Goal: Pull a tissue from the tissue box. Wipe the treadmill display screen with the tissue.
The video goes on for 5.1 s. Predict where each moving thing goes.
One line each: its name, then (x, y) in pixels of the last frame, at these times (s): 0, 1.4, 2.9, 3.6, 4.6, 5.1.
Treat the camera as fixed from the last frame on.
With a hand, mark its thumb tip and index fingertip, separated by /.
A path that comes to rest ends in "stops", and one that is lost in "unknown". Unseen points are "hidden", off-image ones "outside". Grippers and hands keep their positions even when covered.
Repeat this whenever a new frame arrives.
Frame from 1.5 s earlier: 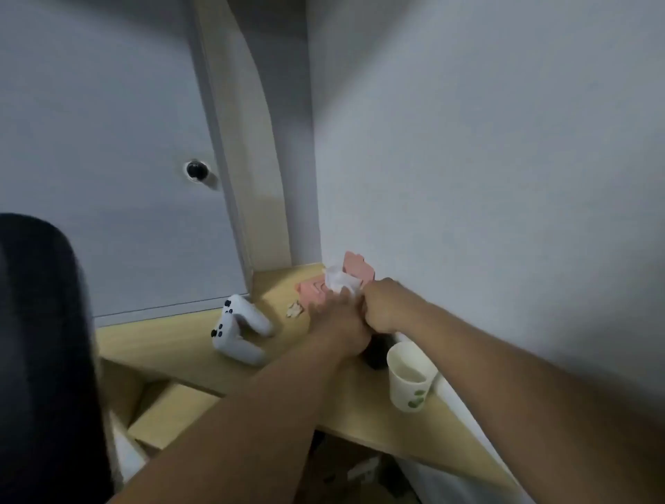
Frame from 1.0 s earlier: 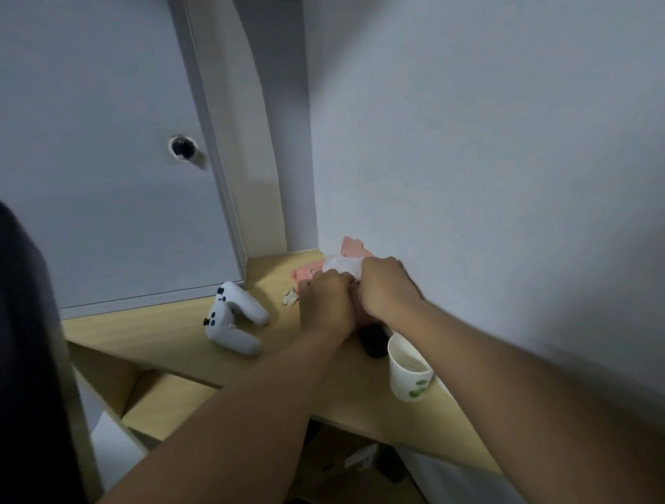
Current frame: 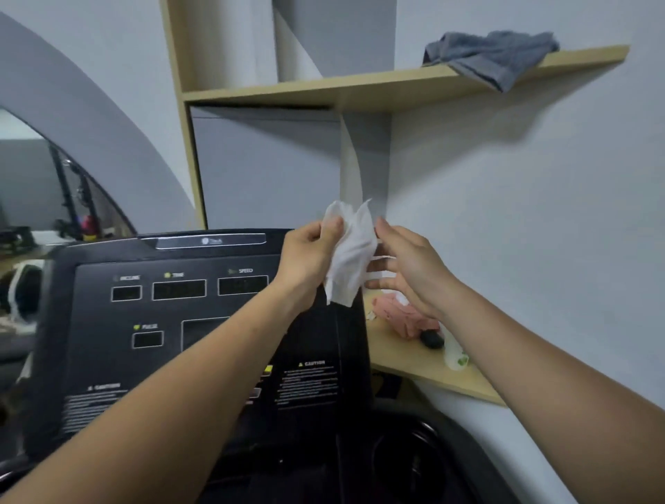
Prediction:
white tissue: (349, 253) (182, 354) (124, 303) (125, 274) (108, 312) (82, 319)
left hand: (342, 217)/(350, 240) (149, 336)/(160, 315) (77, 289)/(77, 269) (129, 318)/(129, 275) (102, 360)/(89, 313) (79, 358)/(62, 309)
right hand: (373, 223)/(360, 239) (176, 301)/(165, 297) (147, 278)/(156, 279) (124, 322)/(147, 270) (115, 352)/(116, 299) (100, 364)/(100, 309)

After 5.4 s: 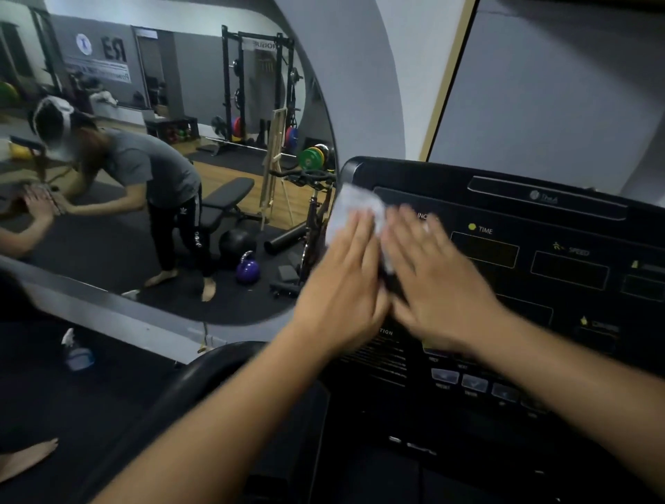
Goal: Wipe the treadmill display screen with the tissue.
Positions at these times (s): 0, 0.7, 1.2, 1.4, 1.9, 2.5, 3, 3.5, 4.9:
white tissue: (369, 216) (381, 286) (362, 323) (365, 318) (402, 360) (478, 362) (572, 233) (627, 272) outside
left hand: (385, 284)/(374, 227) (387, 360)/(380, 299) (367, 394)/(361, 333) (370, 389)/(365, 329) (400, 437)/(412, 376) (480, 449)/(482, 379) (576, 311)/(562, 250) (645, 349)/(610, 274) outside/(634, 375)
right hand: (386, 292)/(391, 228) (398, 368)/(398, 299) (387, 407)/(381, 341) (390, 403)/(383, 340) (426, 464)/(422, 385) (500, 440)/(496, 376) (576, 298)/(585, 244) (652, 327)/(637, 279) outside

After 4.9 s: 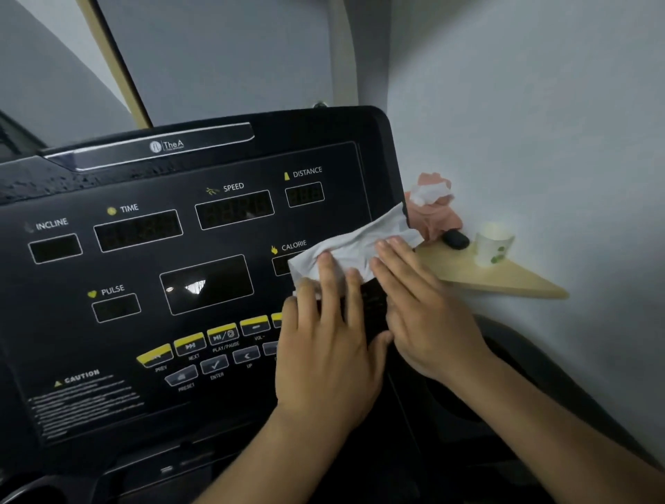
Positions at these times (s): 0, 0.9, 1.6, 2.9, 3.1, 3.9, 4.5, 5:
white tissue: (354, 249) (354, 229) (310, 108) (63, 387) outside (159, 411) (258, 354) (180, 226)
left hand: (381, 326)/(339, 273) (370, 315)/(341, 244) (338, 197)/(304, 124) (67, 486)/(43, 416) (19, 332)/outside outside/(148, 428) (274, 437)/(238, 371) (211, 313)/(175, 243)
right hand: (392, 295)/(377, 257) (353, 294)/(354, 238) (328, 165)/(316, 121) (80, 467)/(79, 400) (25, 322)/(32, 260) (178, 484)/(179, 420) (266, 425)/(266, 366) (189, 292)/(199, 239)

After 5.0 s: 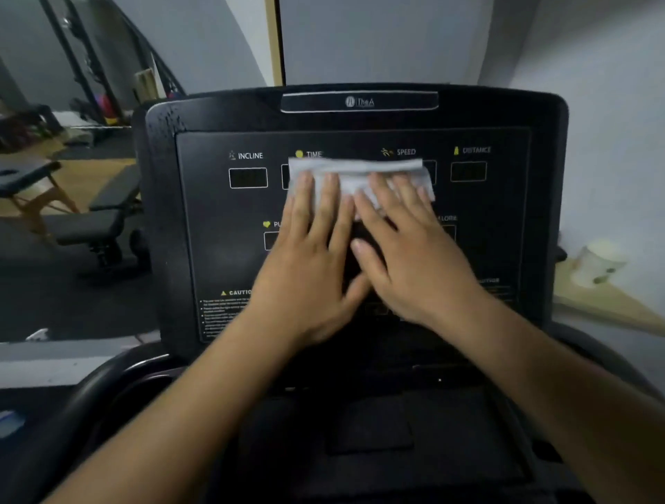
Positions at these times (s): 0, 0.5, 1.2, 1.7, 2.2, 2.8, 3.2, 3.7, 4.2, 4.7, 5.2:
white tissue: (359, 179) (428, 151) (497, 191) (483, 320) (486, 320) (501, 112) (361, 109) (169, 114) (200, 131) (241, 332) (249, 253)
left hand: (373, 263)/(346, 194) (438, 228)/(415, 159) (520, 287)/(486, 203) (501, 417)/(477, 342) (513, 407)/(472, 336) (516, 191)/(483, 133) (356, 187)/(343, 136) (182, 188)/(167, 138) (214, 199)/(197, 145) (238, 413)/(235, 350) (258, 327)/(245, 274)
right hand: (355, 240)/(361, 195) (427, 210)/(432, 164) (503, 244)/(495, 201) (499, 377)/(489, 331) (520, 377)/(494, 323) (509, 164)/(499, 118) (373, 167)/(364, 118) (192, 190)/(184, 132) (229, 202)/(221, 144) (259, 397)/(250, 344) (270, 324)/(265, 271)

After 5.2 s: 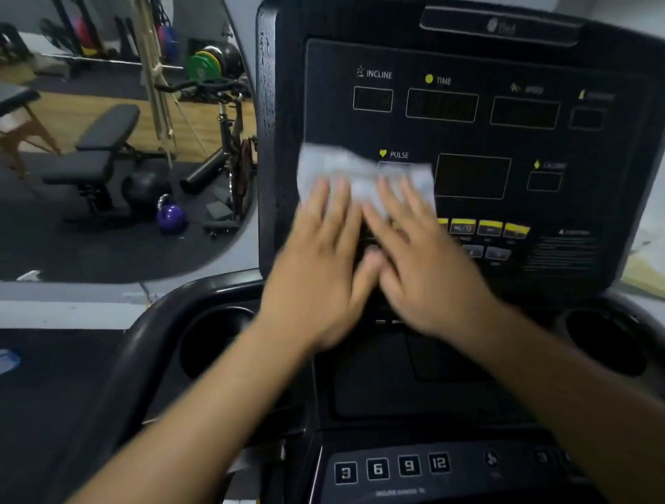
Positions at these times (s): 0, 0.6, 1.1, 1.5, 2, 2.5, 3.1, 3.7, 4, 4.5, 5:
white tissue: (364, 181) (462, 40) (528, 56) (504, 248) (607, 110) (635, 98) (602, 153) outside outside (621, 27) (569, 249)
left hand: (378, 254)/(351, 204) (483, 107)/(446, 57) (541, 137)/(506, 78) (530, 327)/(502, 262) (641, 198)/(595, 131) (660, 180)/(616, 117) (643, 230)/(596, 172) (405, 69)/(366, 3) (334, 68)/(293, 5) (635, 98)/(617, 38) (600, 314)/(563, 263)
right hand: (378, 255)/(370, 204) (466, 127)/(465, 58) (517, 142)/(525, 82) (506, 317)/(503, 267) (585, 180)/(599, 129) (620, 173)/(635, 120) (602, 207)/(598, 164) (389, 87)/(385, 6) (327, 88)/(311, 7) (612, 112)/(619, 50) (580, 309)/(572, 267)

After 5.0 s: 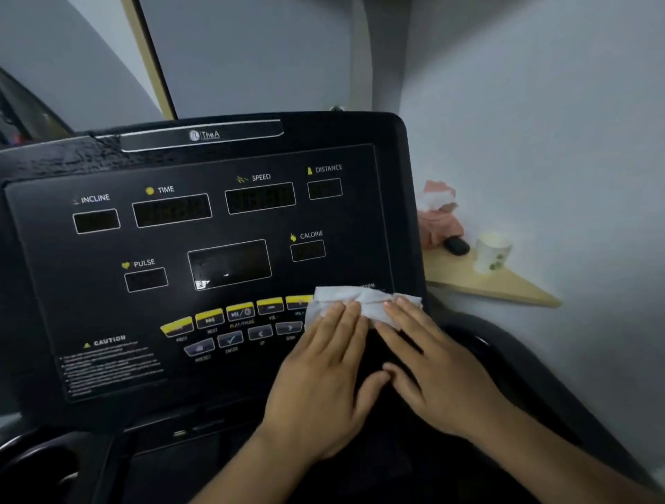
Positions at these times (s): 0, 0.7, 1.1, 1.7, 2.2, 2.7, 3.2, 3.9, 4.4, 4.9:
white tissue: (363, 304) (367, 298) (316, 354) (92, 403) (171, 388) (86, 333) (108, 336) (131, 308) (158, 150) (244, 221)
left hand: (384, 372)/(360, 320) (378, 369)/(364, 310) (316, 421)/(305, 368) (95, 462)/(90, 407) (181, 448)/(167, 403) (98, 384)/(82, 326) (123, 414)/(107, 355) (154, 387)/(136, 322) (194, 212)/(174, 156) (274, 290)/(250, 227)
right hand: (387, 364)/(378, 319) (383, 356)/(378, 300) (347, 405)/(333, 356) (116, 478)/(123, 405) (203, 452)/(196, 393) (130, 379)/(121, 321) (170, 375)/(148, 332) (186, 367)/(164, 316) (194, 194)/(182, 134) (281, 262)/(273, 211)

